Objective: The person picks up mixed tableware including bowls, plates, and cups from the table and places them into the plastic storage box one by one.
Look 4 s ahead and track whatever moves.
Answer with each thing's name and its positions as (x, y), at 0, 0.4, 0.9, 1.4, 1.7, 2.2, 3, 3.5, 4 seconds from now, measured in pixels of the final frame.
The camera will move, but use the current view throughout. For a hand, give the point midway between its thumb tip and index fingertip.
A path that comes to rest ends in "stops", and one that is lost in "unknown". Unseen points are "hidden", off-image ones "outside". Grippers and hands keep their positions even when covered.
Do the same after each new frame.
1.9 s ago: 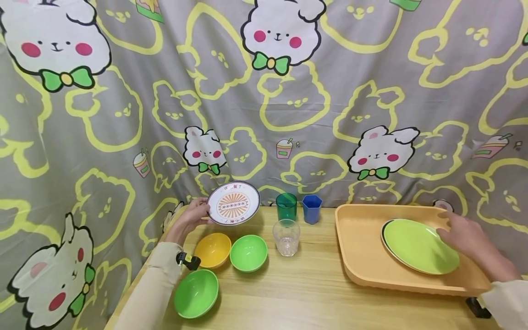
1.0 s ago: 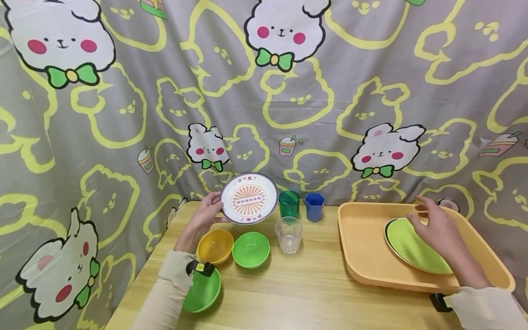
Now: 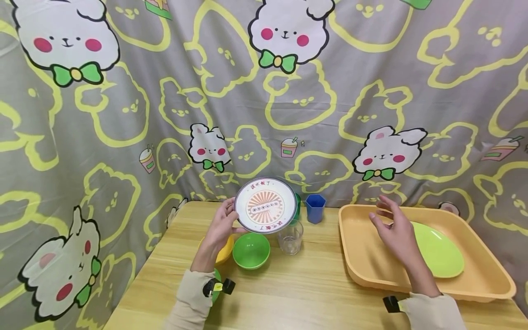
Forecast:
white plate with orange sunburst pattern: (265, 205) (273, 207) (284, 212) (290, 217) (294, 220) (296, 222) (297, 224) (297, 222) (310, 221)
left hand: (238, 207) (246, 209) (256, 213) (264, 216) (268, 218) stops
right hand: (376, 205) (360, 204) (342, 205) (329, 210) (324, 214) (324, 217) (323, 220) (325, 218) (337, 214)

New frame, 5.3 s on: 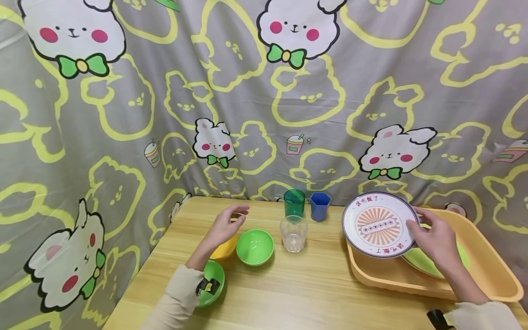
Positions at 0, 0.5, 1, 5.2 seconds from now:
white plate with orange sunburst pattern: (380, 225) (400, 230) (422, 237) (429, 247)
yellow plastic bowl: (225, 247) (225, 247) (225, 247) (222, 224)
left hand: (247, 214) (234, 213) (222, 218) (211, 219)
right hand: (414, 216) (436, 219) (460, 223) unknown

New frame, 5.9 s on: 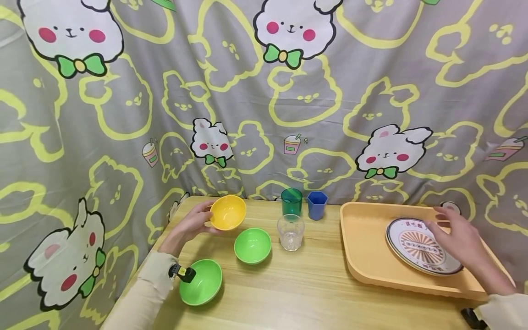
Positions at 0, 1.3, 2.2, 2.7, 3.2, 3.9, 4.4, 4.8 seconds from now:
yellow plastic bowl: (228, 213) (249, 207) (266, 206) (277, 207) (291, 212) (300, 217) stops
left hand: (217, 209) (237, 202) (255, 200) (267, 201) (280, 204) (289, 207) stops
right hand: (433, 216) (377, 207) (349, 203) (335, 202) (320, 206) stops

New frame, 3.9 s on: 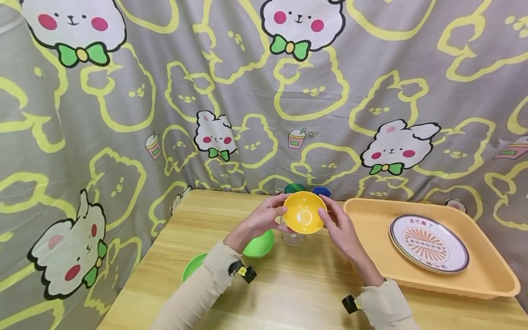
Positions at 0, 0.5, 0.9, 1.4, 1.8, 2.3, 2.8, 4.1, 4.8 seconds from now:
yellow plastic bowl: (304, 213) (306, 213) (307, 213) (324, 211) (340, 208) (358, 207) (367, 210) (371, 215) (369, 220)
green plastic bowl: (194, 269) (194, 269) (194, 269) (194, 269) (194, 269) (194, 269) (194, 269) (194, 269) (211, 272)
left hand: (294, 202) (296, 203) (296, 204) (291, 206) (279, 208) (256, 213) (236, 226) (217, 258) (213, 259)
right hand: (321, 203) (322, 204) (324, 204) (341, 201) (358, 198) (376, 198) (385, 201) (388, 210) (387, 215)

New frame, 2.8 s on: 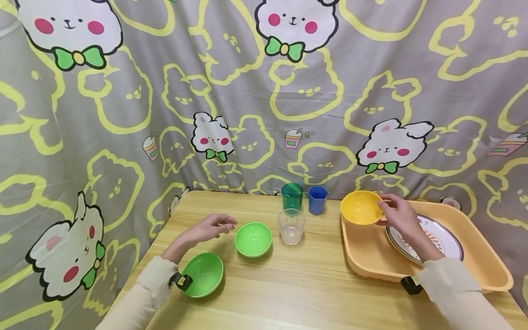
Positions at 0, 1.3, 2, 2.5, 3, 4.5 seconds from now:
green plastic bowl: (203, 275) (203, 275) (203, 272) (202, 270) (203, 265) (213, 227)
left hand: (234, 226) (215, 258) (211, 259) (209, 256) (206, 251) (200, 220)
right hand: (380, 199) (384, 209) (383, 213) (382, 214) (380, 213) (387, 196)

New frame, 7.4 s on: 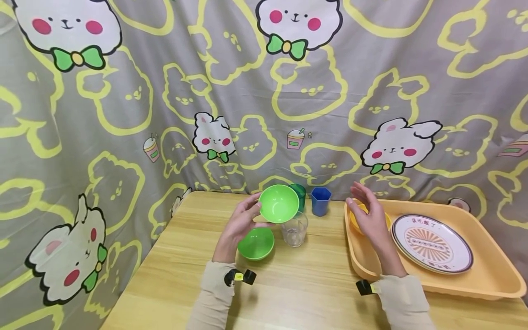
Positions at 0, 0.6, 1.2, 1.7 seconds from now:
green plastic bowl: (278, 204) (283, 206) (289, 211) (295, 215)
left hand: (265, 199) (268, 199) (275, 204) (282, 207)
right hand: (353, 192) (349, 192) (333, 199) (322, 205)

